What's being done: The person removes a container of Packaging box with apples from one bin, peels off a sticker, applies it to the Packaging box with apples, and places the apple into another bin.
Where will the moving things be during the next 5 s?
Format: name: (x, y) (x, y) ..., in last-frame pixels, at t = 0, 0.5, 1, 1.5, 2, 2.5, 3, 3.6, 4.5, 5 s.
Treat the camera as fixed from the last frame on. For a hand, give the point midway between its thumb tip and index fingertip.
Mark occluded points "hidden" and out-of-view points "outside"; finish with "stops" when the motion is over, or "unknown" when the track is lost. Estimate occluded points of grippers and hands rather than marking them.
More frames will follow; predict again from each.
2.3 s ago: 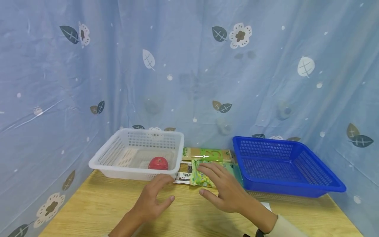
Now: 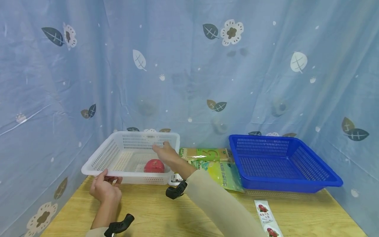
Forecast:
clear plastic box with red apple: (148, 165) (148, 165) (144, 164) (143, 161) (143, 160) (149, 152) (157, 154) (175, 166) (197, 184) (201, 195)
right hand: (159, 144) (156, 152) (155, 160) (154, 154) (157, 149) (166, 141) (176, 144) (198, 156) (219, 177) (221, 188)

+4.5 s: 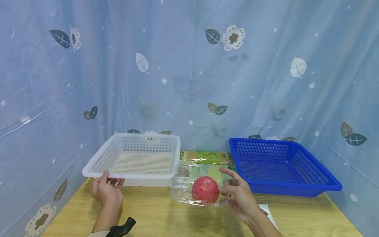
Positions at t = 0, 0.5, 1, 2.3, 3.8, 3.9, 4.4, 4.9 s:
clear plastic box with red apple: (198, 186) (203, 198) (204, 206) stops
fruit label sticker: (265, 212) (265, 212) (265, 212) (265, 212) (265, 212) (259, 205) (258, 203) (262, 196)
white sticker backing strip: (269, 219) (269, 219) (269, 219) (269, 219) (269, 219) (264, 219) (264, 218) (261, 214)
left hand: (106, 174) (105, 173) (105, 173) (147, 187) (183, 195) stops
right hand: (221, 180) (223, 190) (223, 198) (240, 199) (266, 216) (264, 216) (265, 213) (269, 207)

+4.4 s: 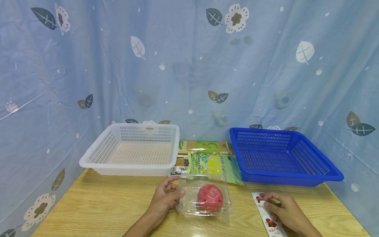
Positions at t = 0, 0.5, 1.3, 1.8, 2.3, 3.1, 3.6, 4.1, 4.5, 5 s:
fruit label sticker: (262, 201) (267, 196) (267, 191) (258, 188) (245, 181) (218, 174) (208, 179) (202, 187) stops
right hand: (264, 204) (269, 199) (273, 194) (265, 190) (249, 182) (226, 172) (216, 176) (209, 185) (206, 187) (206, 188)

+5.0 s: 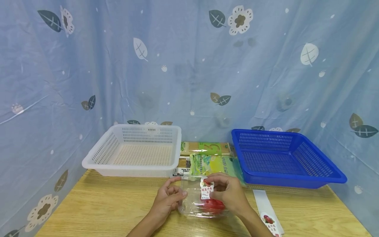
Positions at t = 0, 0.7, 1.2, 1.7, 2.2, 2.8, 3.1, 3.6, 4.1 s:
right hand: (208, 190) (205, 192) (202, 194) (207, 190) (207, 181) (208, 180) (209, 188) (214, 184) (263, 157)

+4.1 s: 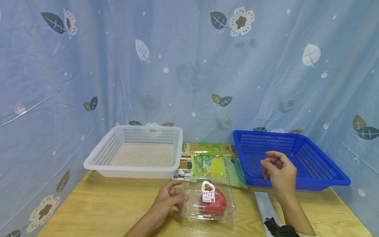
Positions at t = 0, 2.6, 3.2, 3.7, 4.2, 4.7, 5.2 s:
clear plastic box with red apple: (208, 199) (224, 169) (243, 150) (260, 149) (276, 154) (272, 161) (270, 162)
fruit label sticker: (208, 192) (223, 161) (242, 142) (261, 142) (278, 147) (274, 155) (273, 158)
left hand: (185, 190) (198, 159) (219, 143) (239, 143) (258, 145) (258, 151) (257, 153)
right hand: (265, 158) (327, 187) stops

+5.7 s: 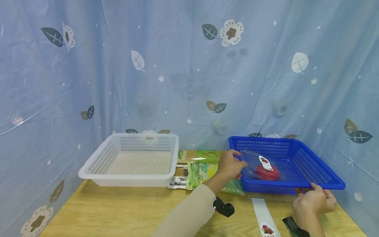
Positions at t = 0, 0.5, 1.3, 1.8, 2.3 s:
left hand: (246, 161) (246, 173) (246, 179) (224, 176) (199, 176)
right hand: (322, 190) (323, 189) (330, 191) (332, 176) (309, 164)

